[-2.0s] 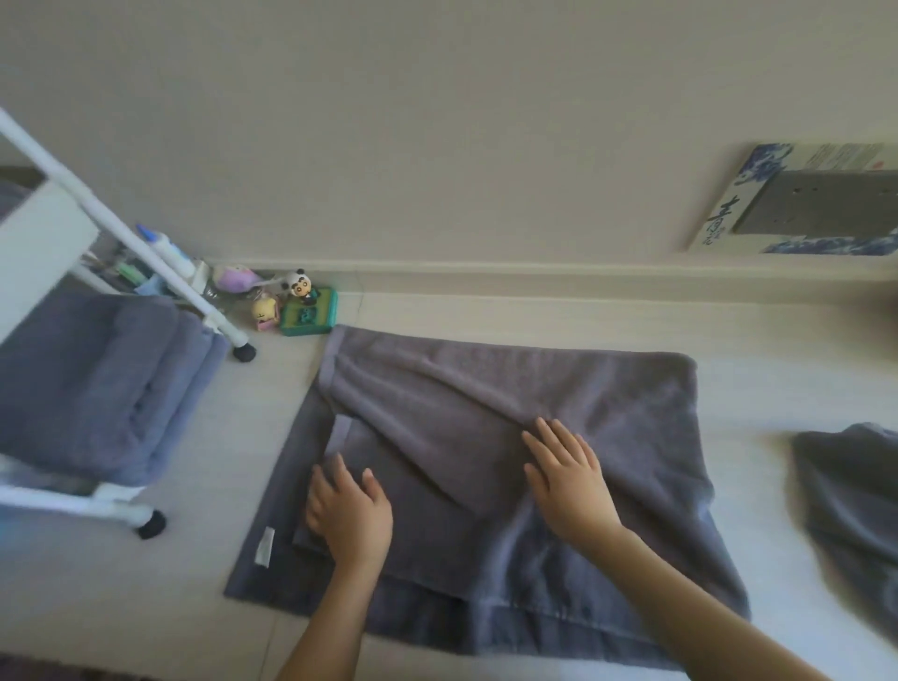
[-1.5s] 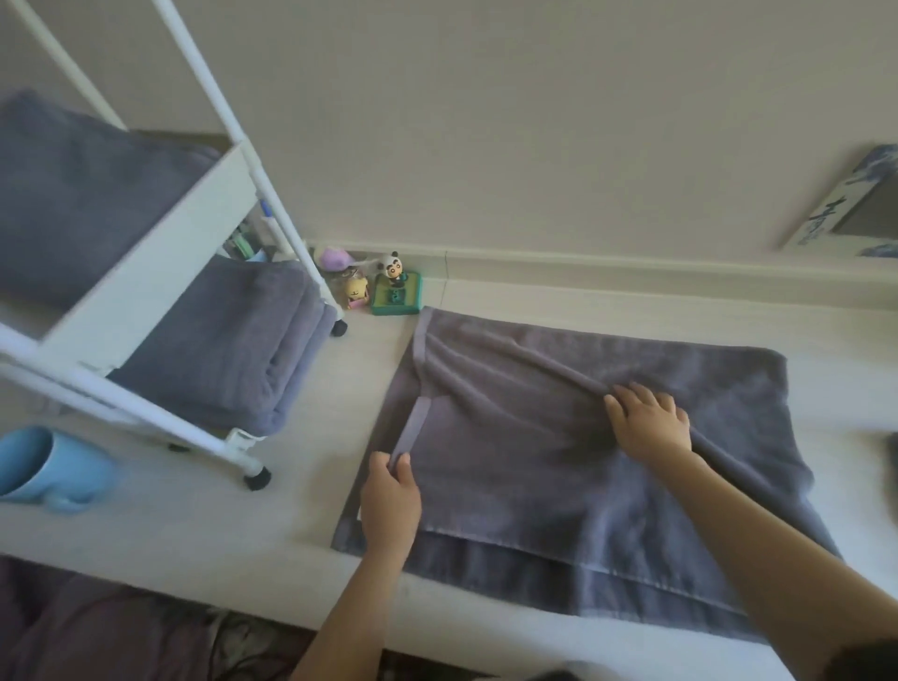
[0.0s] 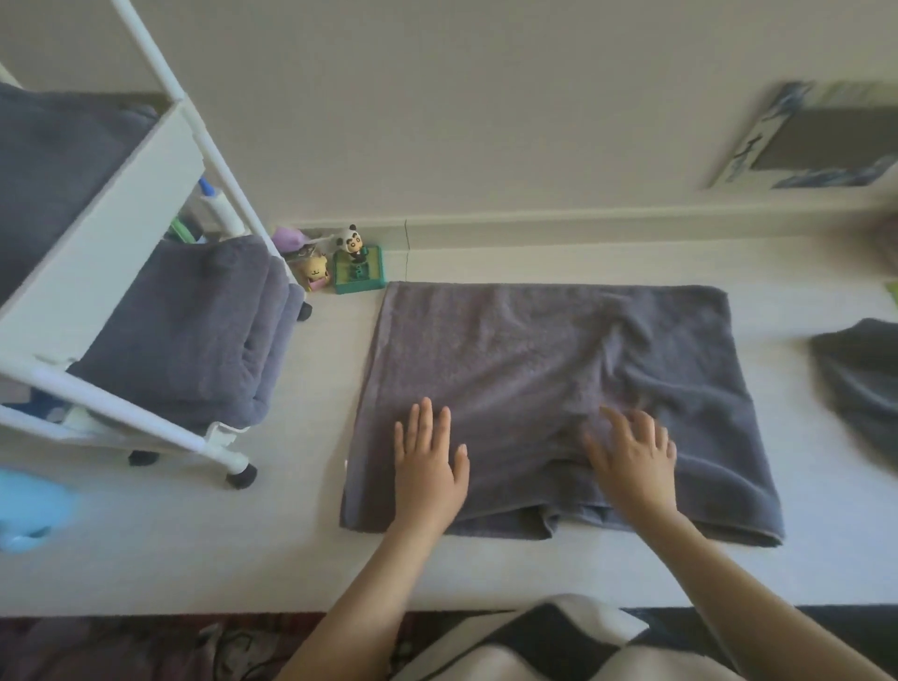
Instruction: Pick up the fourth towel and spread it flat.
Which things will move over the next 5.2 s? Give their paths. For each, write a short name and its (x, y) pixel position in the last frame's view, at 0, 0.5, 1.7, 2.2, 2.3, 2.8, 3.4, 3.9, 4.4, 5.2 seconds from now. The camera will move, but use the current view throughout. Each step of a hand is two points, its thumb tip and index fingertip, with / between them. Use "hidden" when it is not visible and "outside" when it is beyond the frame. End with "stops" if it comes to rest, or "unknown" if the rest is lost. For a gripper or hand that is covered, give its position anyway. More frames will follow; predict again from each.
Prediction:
gray towel with white tag: (554, 407) (538, 406) (559, 413) (560, 417) (562, 417) (557, 421) (555, 418) (559, 412) (562, 401) (578, 404)
left hand: (462, 444)/(444, 411) (491, 446)/(475, 414) (571, 536)/(557, 516) (570, 537)/(556, 531) (570, 507)/(569, 496) (566, 490)/(556, 448) (622, 431)/(602, 384) (637, 394)/(618, 372) (660, 383)/(643, 349) (545, 389)/(523, 362)
right hand: (590, 437)/(608, 409) (722, 516)/(707, 528) (749, 514)/(762, 537) (754, 530)/(761, 546) (761, 532)/(770, 547) (777, 545)/(841, 569) (782, 428)/(775, 454) (769, 391)/(783, 405) (692, 369)/(692, 345) (641, 415)/(641, 393)

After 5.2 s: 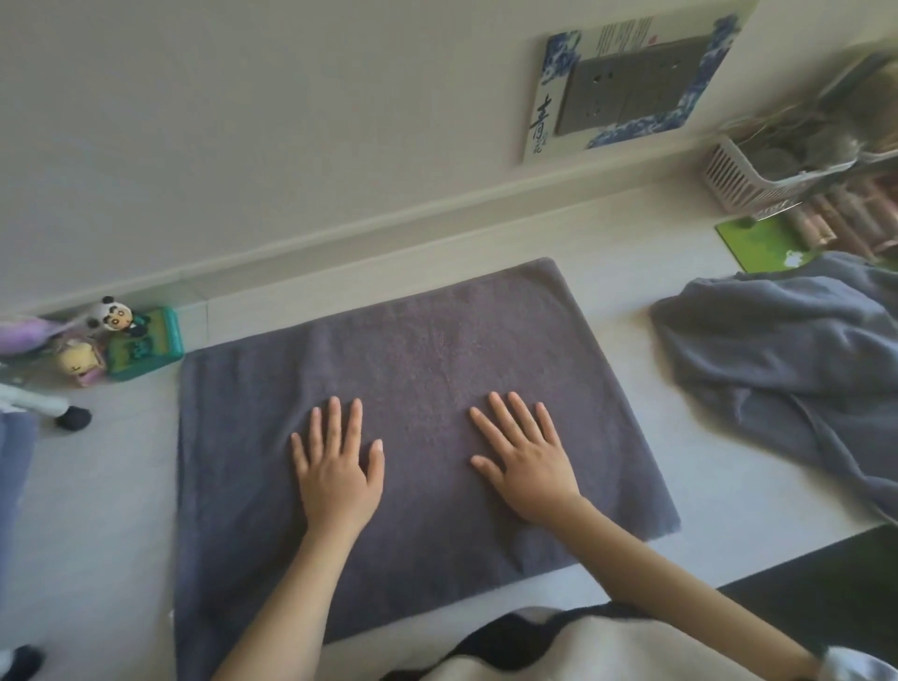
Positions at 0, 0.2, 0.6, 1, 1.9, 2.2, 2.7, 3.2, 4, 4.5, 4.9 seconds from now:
gray towel with white tag: (414, 449) (411, 451) (402, 463) (388, 470) (386, 471) (399, 487) (485, 494) (519, 438) (446, 458) (442, 458) (450, 453)
left hand: (375, 443)/(353, 412) (307, 479)/(284, 446) (256, 560)/(251, 511) (248, 571)/(273, 566) (264, 641)/(274, 619) (319, 614)/(315, 600) (392, 514)/(376, 514) (446, 414)/(437, 381) (367, 431)/(351, 433) (343, 436)/(327, 436) (443, 522)/(436, 467)
right hand: (475, 450)/(481, 414) (468, 450)/(474, 407) (365, 541)/(386, 477) (318, 581)/(309, 546) (289, 641)/(303, 632) (387, 617)/(390, 632) (576, 580)/(570, 598) (617, 482)/(611, 506) (574, 477)/(587, 474) (584, 454)/(591, 454) (461, 518)/(472, 470)

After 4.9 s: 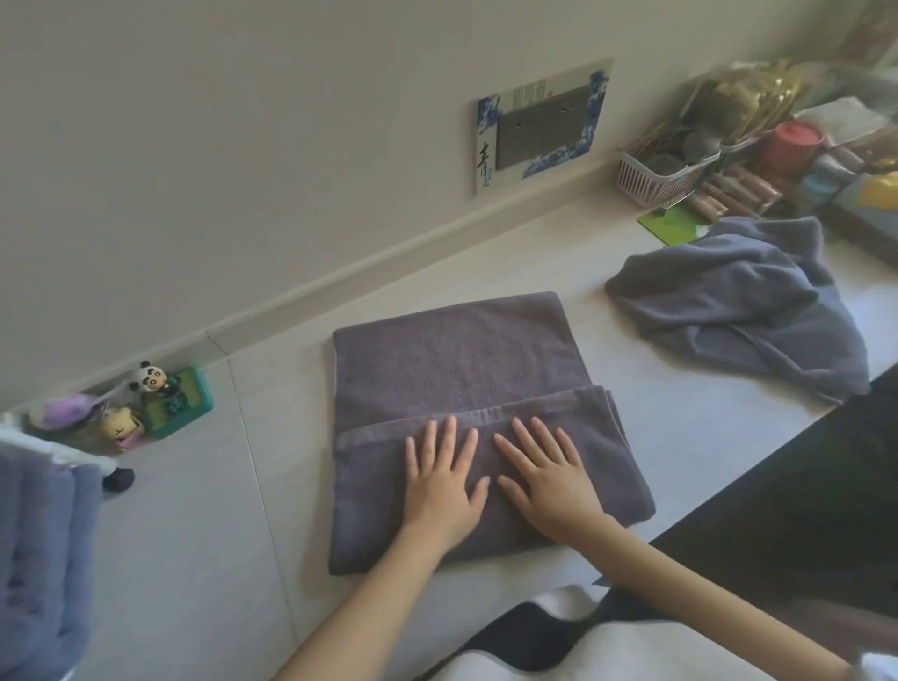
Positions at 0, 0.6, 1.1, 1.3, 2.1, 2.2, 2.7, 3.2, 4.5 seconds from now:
gray towel with white tag: (477, 424) (477, 429) (473, 436) (471, 465) (460, 445) (459, 439) (456, 433) (457, 432) (527, 404)
left hand: (484, 482)/(466, 443) (461, 551)/(448, 531) (446, 537)/(443, 527) (444, 566)/(439, 563) (406, 368)/(396, 386) (415, 383)/(395, 394) (423, 434)/(403, 399) (364, 436)/(325, 416) (554, 349)/(515, 341)
right hand: (500, 472)/(498, 436) (522, 521)/(527, 505) (521, 520)/(525, 511) (523, 542)/(532, 535) (458, 357)/(478, 364) (462, 375)/(477, 365) (470, 410)/(476, 385) (487, 389)/(494, 359) (600, 357)/(569, 382)

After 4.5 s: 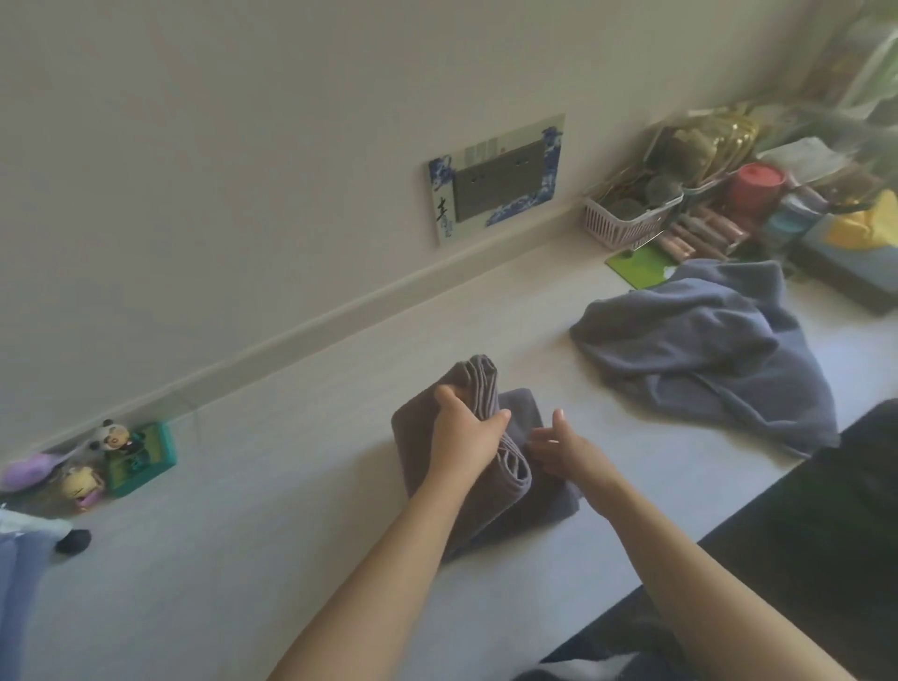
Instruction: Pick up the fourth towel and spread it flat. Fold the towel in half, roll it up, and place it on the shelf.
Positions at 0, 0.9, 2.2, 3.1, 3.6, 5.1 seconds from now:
gray towel with white tag: (480, 461) (495, 464) (293, 511) outside outside outside
left hand: (502, 406)/(465, 398) (497, 442)/(466, 418) (225, 545)/(249, 547) outside outside (342, 332)/(346, 324)
right hand: (555, 410)/(528, 434) (541, 443)/(534, 395) (333, 500)/(329, 475) outside outside (389, 315)/(382, 303)

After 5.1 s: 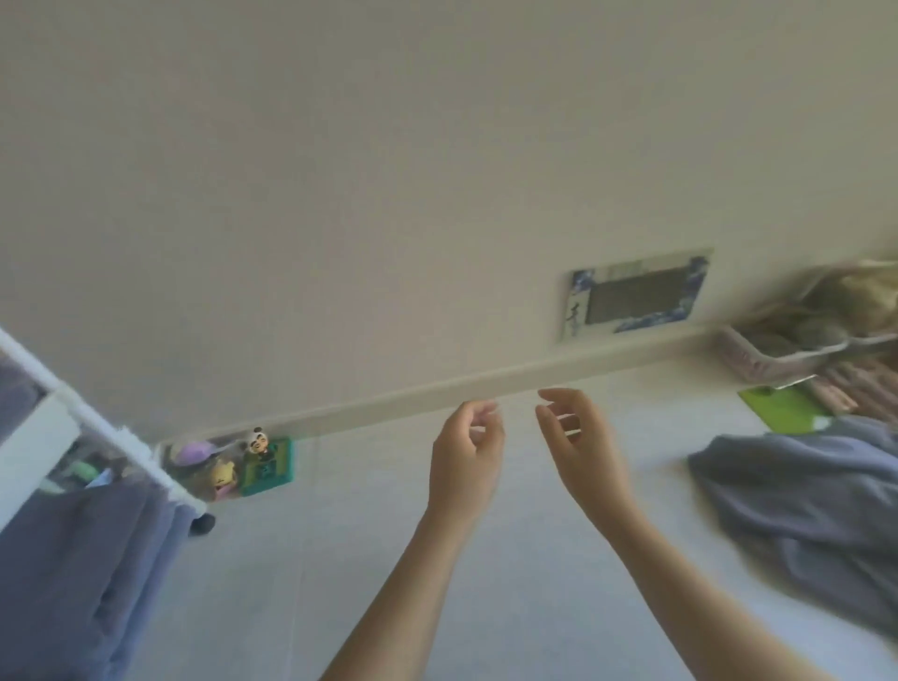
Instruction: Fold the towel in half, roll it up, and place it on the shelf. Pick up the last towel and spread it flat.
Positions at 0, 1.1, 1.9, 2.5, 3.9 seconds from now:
gray towel: (811, 513) outside outside (544, 576) (522, 600)
left hand: (494, 412)/(497, 405) (792, 457)/(747, 445) (596, 408)/(607, 422) (343, 526)/(379, 534) (364, 606)/(342, 589)
right hand: (539, 409)/(535, 396) outside (734, 440)/(741, 462) (395, 537)/(377, 542) (488, 585)/(496, 561)

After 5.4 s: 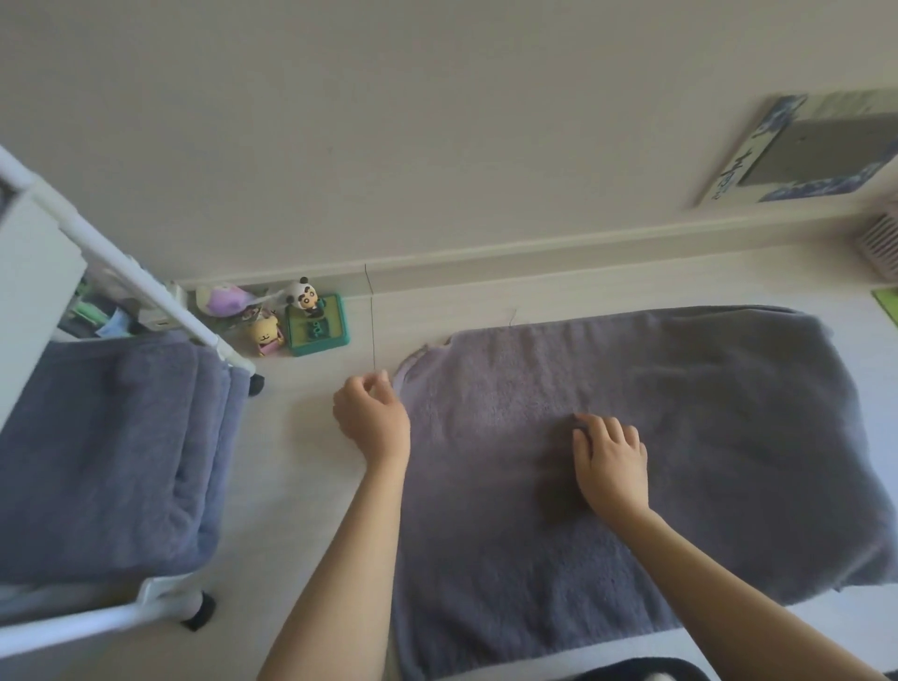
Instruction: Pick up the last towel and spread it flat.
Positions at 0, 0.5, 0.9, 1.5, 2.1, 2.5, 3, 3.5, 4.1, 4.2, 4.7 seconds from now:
gray towel: (631, 470) (621, 468) (608, 474) (603, 491) (603, 483) (546, 499) (537, 482) (540, 471) (627, 476) (685, 471) outside
left hand: (374, 378)/(372, 384) (440, 416)/(423, 383) (483, 465)/(462, 425) (591, 477)/(554, 425) (608, 444)/(575, 407) (593, 403)/(563, 373) (605, 353)/(594, 330) (604, 329)/(590, 340) (709, 230)/(717, 250) (810, 209)/(818, 233) outside
right hand: (581, 429)/(580, 425) (582, 455)/(597, 416) (571, 466)/(576, 421) (773, 457)/(801, 434) (764, 410)/(772, 376) (623, 502)/(604, 491) (696, 439)/(694, 440) (653, 454)/(674, 468) (863, 408)/(866, 384) outside outside

